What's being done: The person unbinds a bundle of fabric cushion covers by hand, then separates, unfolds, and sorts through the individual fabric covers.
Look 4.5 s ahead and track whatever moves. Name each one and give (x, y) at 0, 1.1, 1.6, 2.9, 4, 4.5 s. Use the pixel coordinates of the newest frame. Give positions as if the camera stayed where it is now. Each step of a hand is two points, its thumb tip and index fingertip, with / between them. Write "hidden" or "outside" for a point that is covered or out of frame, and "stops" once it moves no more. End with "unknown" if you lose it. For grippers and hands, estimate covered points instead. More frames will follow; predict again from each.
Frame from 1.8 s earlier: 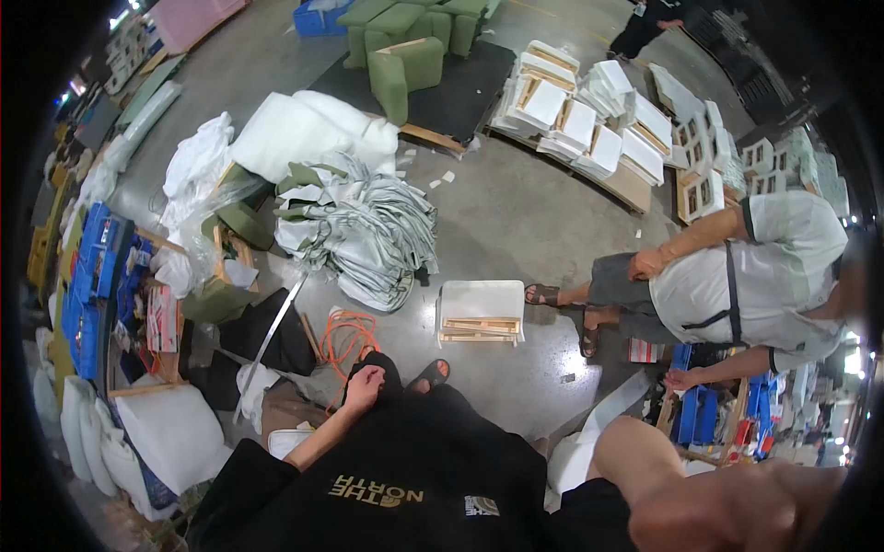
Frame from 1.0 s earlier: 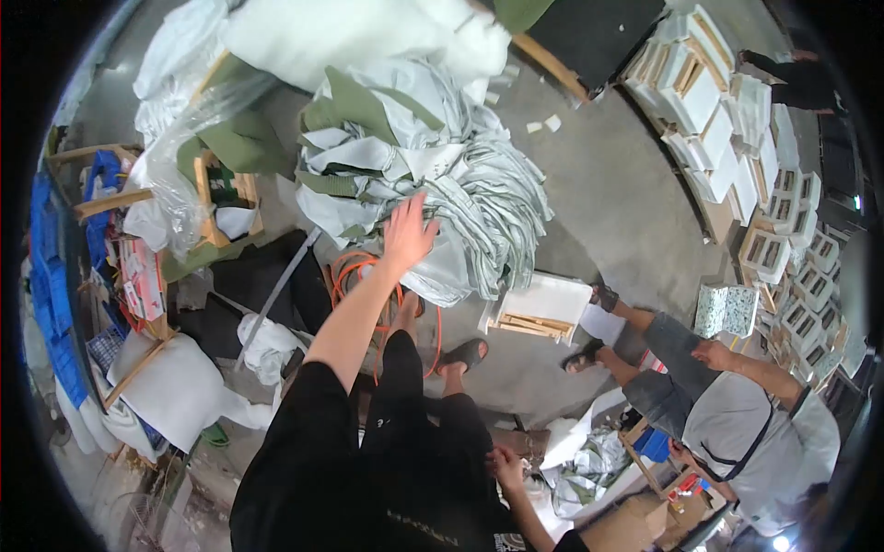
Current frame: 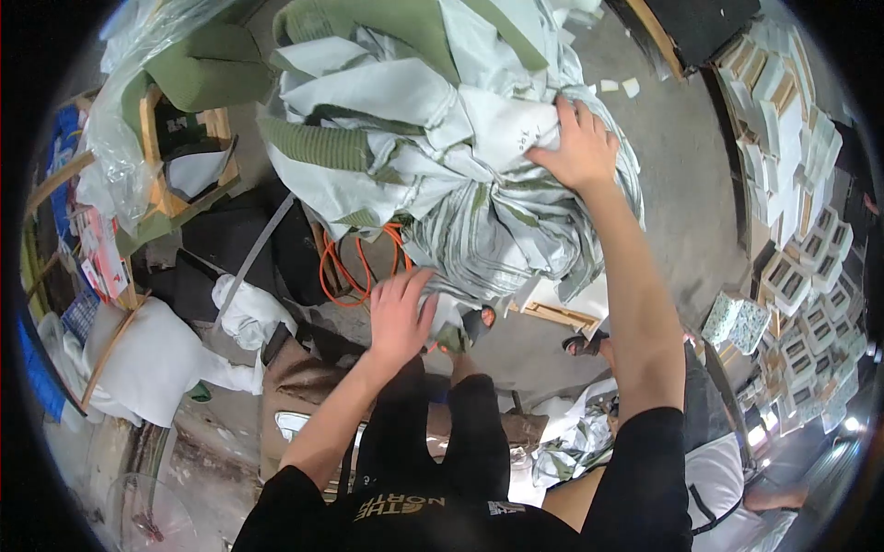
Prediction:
large bundle of grey and green fabric covers: (456, 149) (445, 140) (433, 119) (522, 149) (551, 187) (509, 188)
left hand: (437, 302)/(433, 274) (376, 226)/(366, 200) (379, 241)/(371, 214) (536, 312)/(529, 303) (548, 385)/(553, 374) (452, 362)/(441, 342)
right hand: (536, 150)/(566, 98) (468, 153)/(473, 125) (372, 178)/(371, 168) (629, 225)/(641, 231) (513, 214)/(535, 209) (585, 268)/(621, 281)

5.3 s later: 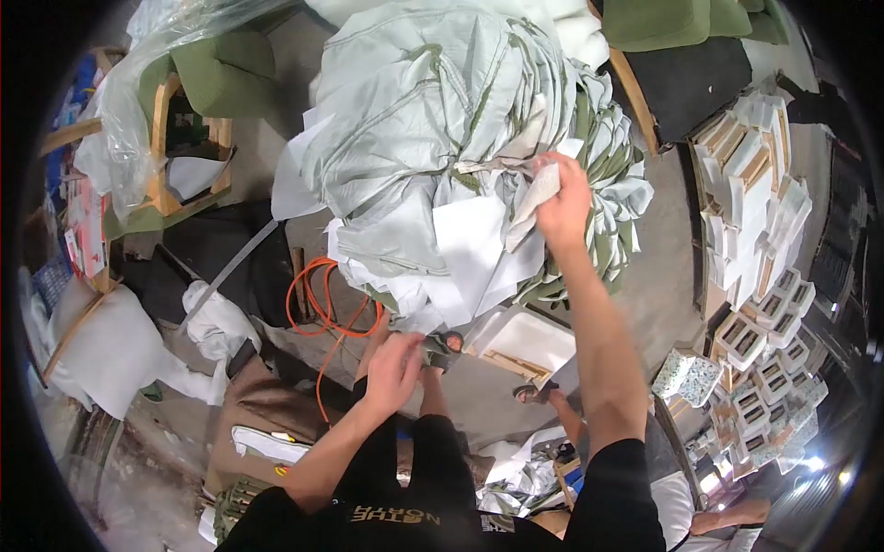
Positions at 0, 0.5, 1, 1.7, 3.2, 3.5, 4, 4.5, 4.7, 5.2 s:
cream fabric tie strip: (533, 197) (476, 276) (483, 275) (502, 314) (454, 322) (502, 257) (502, 257) (502, 257) (481, 229) (517, 226)
cream fabric tie strip: (514, 145) (523, 150) (499, 174) (479, 182) hidden hidden (460, 248) (452, 258) (427, 271) (475, 250)
left hand: (415, 350)/(417, 338) (516, 160)/(500, 157) (493, 174)/(490, 194) (473, 158)/(480, 168) (481, 390)/(482, 371) (485, 358)/(490, 334) (467, 212)/(464, 192) (472, 242)/(448, 228) (430, 284)/(409, 274) (476, 266)/(455, 268)
right hand: (530, 177)/(537, 159) (481, 270)/(480, 251) (503, 267)/(502, 256) (524, 290)/(510, 310) (512, 442)/(508, 427) (487, 404)/(480, 395) (449, 475)/(441, 469) (441, 472)/(431, 467) (441, 474)/(431, 469) (453, 427)/(442, 423)

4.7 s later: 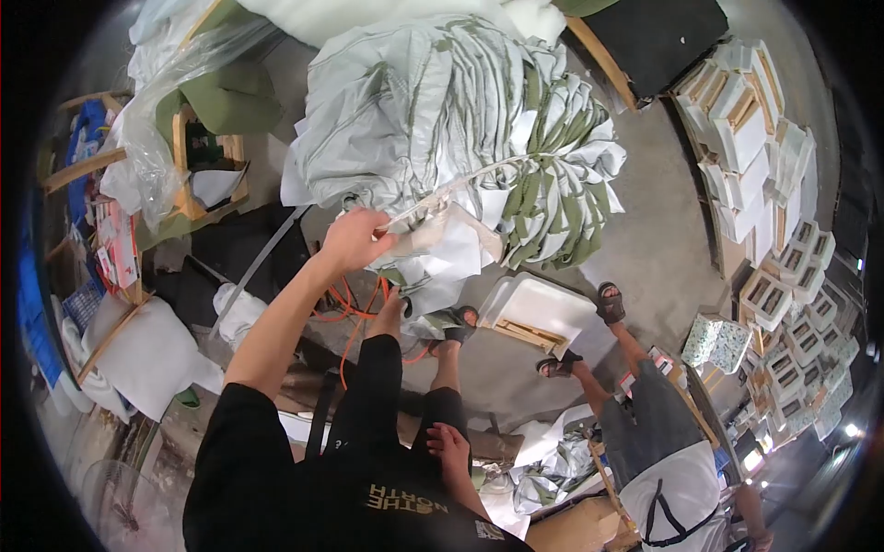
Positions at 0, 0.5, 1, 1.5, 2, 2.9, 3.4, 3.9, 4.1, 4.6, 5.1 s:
cream fabric tie strip: (456, 193) (487, 186) (480, 196) (481, 239) (478, 232) (604, 236) (623, 236) (606, 244) (596, 243) stops
cream fabric tie strip: (403, 228) (457, 209) (422, 239) (439, 236) (437, 198) (264, 249) (299, 257) stops
left hand: (401, 234)/(386, 230) (435, 213)/(422, 219) (421, 239)/(409, 241) (444, 231)/(438, 220) (458, 199)/(448, 216) (271, 279)/(277, 279) (337, 347)/(332, 335) (455, 411)/(448, 406) (464, 414)/(459, 407) (403, 437)/(400, 429) (349, 458)/(351, 453)
right hand: (442, 427)/(434, 424) (442, 370)/(434, 369) (458, 193)/(460, 213) (486, 247)/(473, 269) (481, 249)/(471, 265) (606, 234)/(598, 242) (626, 253)/(620, 255) (621, 280)/(622, 276) (601, 302)/(600, 300) (504, 358)/(503, 353) (423, 432)/(424, 424)

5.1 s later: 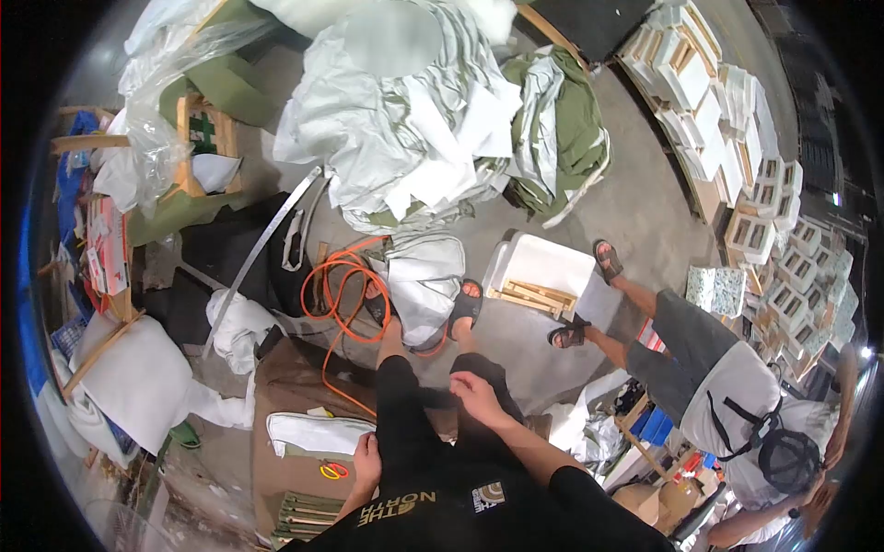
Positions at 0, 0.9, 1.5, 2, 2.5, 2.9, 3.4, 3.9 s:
light grey cushion cover: (425, 279) (425, 279) (421, 268) (459, 333) (404, 384) (400, 404) (462, 386) (555, 428)
left hand: (373, 435)/(374, 433) (426, 417)/(401, 393) (409, 411)/(384, 397) (456, 410)/(431, 402) (412, 406)/(414, 400) (398, 423)/(399, 411) (455, 420)/(451, 405) (535, 451)/(527, 443)
right hand: (456, 382)/(454, 376) (483, 312)/(497, 299) (441, 284)/(447, 270) (493, 340)/(489, 332) (431, 424)/(427, 409) (422, 396)/(436, 386) (506, 392)/(505, 383) (586, 429)/(572, 421)

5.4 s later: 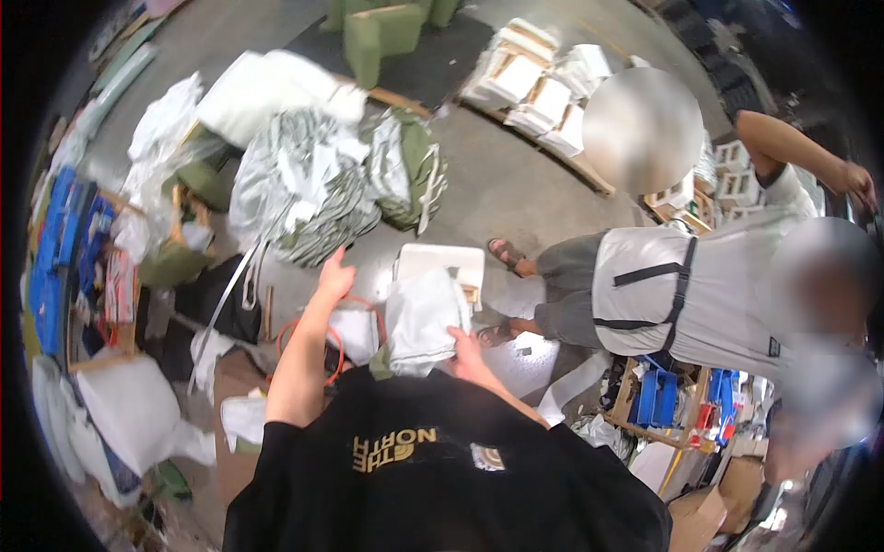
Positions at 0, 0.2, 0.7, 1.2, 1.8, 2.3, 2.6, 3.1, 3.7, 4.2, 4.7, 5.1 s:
light grey cushion cover: (425, 320) (428, 314) (443, 314) (426, 310) (370, 347) (261, 426) (268, 409) (281, 388) (290, 407) (336, 357) (375, 352) (398, 314)
green ribbed cover with white lining: hidden hidden hidden hidden (443, 300) (392, 333) (371, 343) (410, 385) (330, 301) (409, 274) (437, 336) hidden
left hand: (349, 270)/(341, 248) (352, 271)/(348, 248) (365, 270)/(361, 243) (425, 316)/(451, 285) (321, 350)/(315, 326) (239, 419)/(225, 405) (246, 406)/(235, 393) (246, 383)/(251, 369) (267, 404)/(262, 396) (319, 385)/(317, 380) (350, 386)/(326, 366) (398, 347)/(394, 346)
right hand: (447, 328)/(449, 322) (447, 322)/(447, 316) (458, 320)/(464, 315) (429, 320)/(430, 300) (485, 292)/(486, 279) (423, 326)/(427, 300) (402, 336)/(412, 317) (445, 366)/(464, 351) (317, 277)/(334, 239) (375, 250)/(386, 215) (429, 311)/(435, 285) (412, 362)/(411, 307)

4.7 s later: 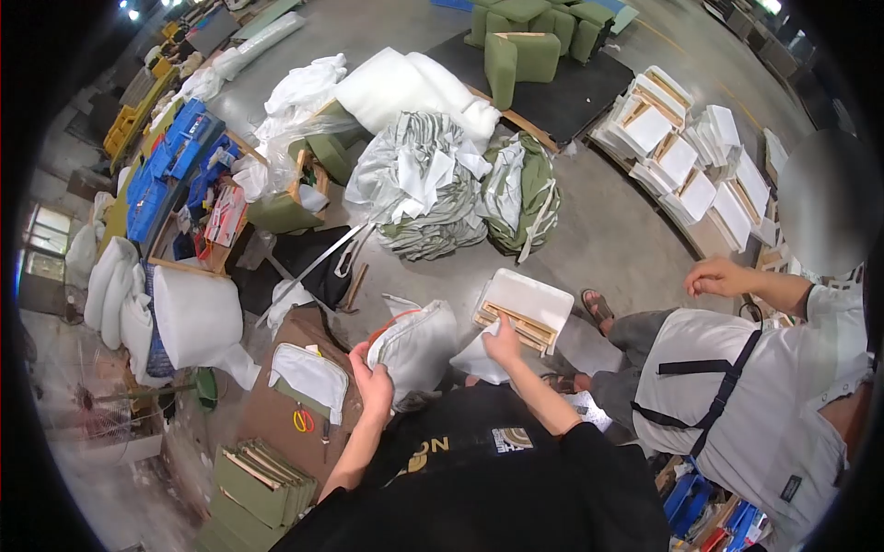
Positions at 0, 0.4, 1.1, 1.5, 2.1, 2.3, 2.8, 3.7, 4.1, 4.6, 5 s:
light grey cushion cover: (414, 349) (447, 324) (438, 327) (435, 344) (464, 337) (514, 347) (493, 348) (352, 369) (360, 405) (436, 386) (521, 390)
left hand: (379, 368)/(367, 343) (436, 352)/(435, 351) (426, 354)/(431, 345) (402, 343)/(413, 334) (426, 341)/(440, 341) (452, 339)/(461, 346) (457, 342)/(462, 333) (310, 388)/(308, 374) (317, 416)/(310, 414) (405, 402)/(401, 404) (501, 413)/(492, 409)
right hand: (485, 333)/(501, 312) (441, 370)/(460, 321) (458, 385)/(465, 359) (482, 377)/(491, 363) (474, 361)/(483, 339) (464, 359)/(469, 336) (457, 360)/(454, 335) (461, 266)/(480, 249) (428, 300)/(449, 279) (502, 343)/(512, 322) (549, 393)/(559, 366)

